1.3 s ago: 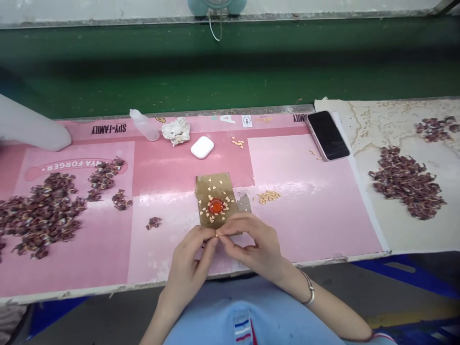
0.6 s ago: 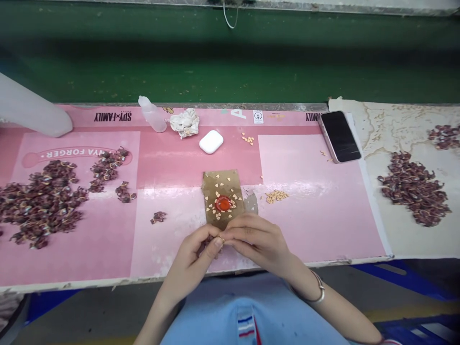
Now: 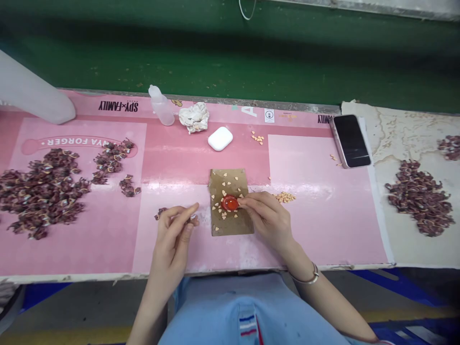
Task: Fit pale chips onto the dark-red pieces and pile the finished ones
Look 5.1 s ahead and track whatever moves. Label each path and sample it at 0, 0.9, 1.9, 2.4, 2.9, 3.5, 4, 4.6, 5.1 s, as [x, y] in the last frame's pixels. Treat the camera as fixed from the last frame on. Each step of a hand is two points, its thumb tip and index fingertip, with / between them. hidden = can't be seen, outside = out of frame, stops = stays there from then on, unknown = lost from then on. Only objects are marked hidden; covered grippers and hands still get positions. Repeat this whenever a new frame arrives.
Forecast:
dark-red piece: [194, 221] [210, 229] [220, 263] [229, 250] [267, 225] [357, 204] stops
dark-red piece: [160, 213] [160, 213] [160, 213] [160, 213] [160, 213] [167, 218] [168, 221] hidden hidden
pale chip: [239, 201] [229, 226] [228, 257] [231, 249] hidden hidden hidden hidden hidden
left hand: [187, 224]/[196, 205] [206, 233]/[204, 239] [225, 255]/[216, 248] [226, 247]/[202, 258] [206, 232]/[201, 227] [170, 217]/[171, 211] [174, 222]/[171, 218] [187, 228]/[192, 227] [236, 246]/[239, 246]
right hand: [246, 204]/[235, 201] [234, 222]/[224, 225] [237, 254]/[221, 260] [240, 252]/[223, 231] [273, 229]/[263, 211] [316, 203]/[312, 197] [297, 196]/[289, 195] [304, 203]/[295, 201] [245, 248]/[224, 255]

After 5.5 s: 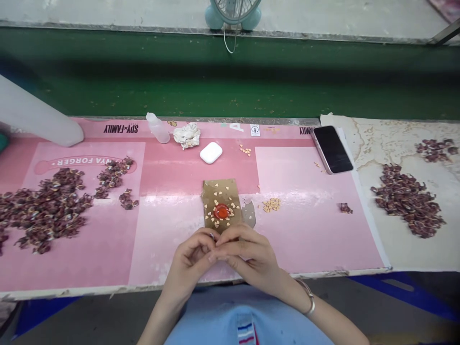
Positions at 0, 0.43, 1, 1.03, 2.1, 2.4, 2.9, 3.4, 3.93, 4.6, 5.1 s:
dark-red piece: hidden [204, 236] [201, 234] [200, 233] [199, 236] [199, 236] [201, 235] [208, 237] [206, 239] [211, 239] [217, 239]
pale chip: hidden [216, 246] [220, 232] [222, 227] [226, 213] [227, 213] [226, 216] [226, 220] [231, 214] [212, 241] [212, 239]
left hand: [218, 250]/[214, 257] [209, 246]/[216, 249] [205, 241]/[213, 241] [203, 241]/[212, 239] [185, 242]/[192, 236] [187, 242]/[191, 236] [190, 242]/[192, 236] [191, 243]/[195, 243] [189, 243]/[191, 243] [193, 245]/[192, 243] [196, 248]/[200, 248]
right hand: [225, 252]/[208, 256] [221, 245]/[214, 248] [226, 229]/[220, 235] [227, 226]/[221, 231] [229, 214]/[225, 218] [231, 213]/[226, 219] [231, 218]/[223, 222] [230, 222]/[224, 226] [232, 215]/[233, 220] [212, 241]/[213, 248] [210, 240]/[214, 246]

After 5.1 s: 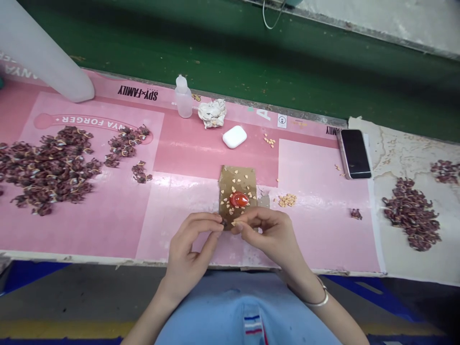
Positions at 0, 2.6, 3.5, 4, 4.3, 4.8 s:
dark-red piece: [225, 225] [365, 207] stops
dark-red piece: hidden [157, 186] [190, 200] [230, 221] [261, 250] [258, 247]
left hand: [215, 230]/[223, 230] [166, 190]/[162, 183] [187, 198]/[181, 197] [229, 219]/[228, 212] [267, 242]/[258, 251] [263, 243]/[252, 247]
right hand: [233, 224]/[235, 231] [312, 208]/[302, 199] [305, 202]/[298, 197] [306, 207]/[303, 207] [274, 244]/[279, 261] [262, 241]/[266, 236]

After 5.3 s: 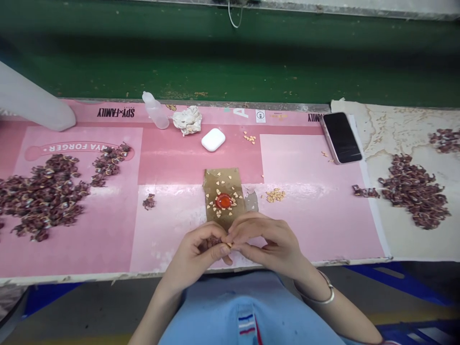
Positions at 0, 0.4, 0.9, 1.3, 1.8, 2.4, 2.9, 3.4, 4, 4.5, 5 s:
dark-red piece: [217, 242] [203, 236] [203, 227] [204, 225] [213, 233] [209, 236] [225, 246] [342, 196] [346, 193] stops
dark-red piece: [149, 201] [149, 201] [149, 201] [149, 201] [149, 201] [149, 201] [149, 201] [150, 201] [148, 215] [163, 214] [202, 241]
pale chip: [229, 244] [233, 219] [231, 203] [231, 204] [219, 231] hidden hidden hidden hidden hidden hidden
left hand: [234, 246]/[226, 253] [225, 236]/[222, 241] [203, 226]/[213, 223] [207, 227]/[209, 220] [215, 236]/[212, 237] [214, 238]/[208, 241] [222, 240]/[227, 253] [153, 206]/[154, 199] [156, 210]/[154, 206] [167, 219]/[166, 203] [209, 243]/[212, 235]
right hand: [233, 246]/[231, 247] [234, 220]/[234, 222] [234, 204]/[232, 207] [234, 205]/[238, 208] [221, 232]/[233, 234] [220, 234]/[214, 243] [223, 254]/[224, 219] [339, 197]/[346, 195] [287, 192]/[279, 190] [289, 192]/[284, 190] [297, 194]/[292, 191]

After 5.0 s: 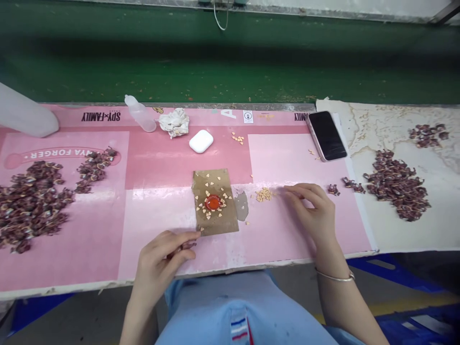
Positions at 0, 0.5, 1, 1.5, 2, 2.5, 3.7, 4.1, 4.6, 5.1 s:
dark-red piece: [187, 245] [186, 239] hidden hidden hidden [171, 238] hidden hidden [180, 247] [188, 260]
pale chip: hidden hidden [210, 238] [210, 237] hidden hidden hidden [220, 203] [220, 206] [200, 249]
left hand: [195, 246]/[199, 238] [190, 239]/[197, 234] [206, 239]/[213, 244] [205, 238]/[213, 239] [183, 232]/[191, 232] [177, 234]/[183, 230] [205, 241]/[214, 235] [199, 246]/[213, 242] [192, 245]/[193, 242] [184, 242]/[183, 248]
right hand: [285, 193]/[280, 190] [271, 198]/[269, 201] [216, 234]/[207, 239] [215, 232]/[211, 237] [234, 212]/[229, 217] [223, 251]/[224, 256] [224, 216]/[219, 220] [225, 202]/[219, 205] [226, 206]/[219, 211] [207, 238]/[203, 250]

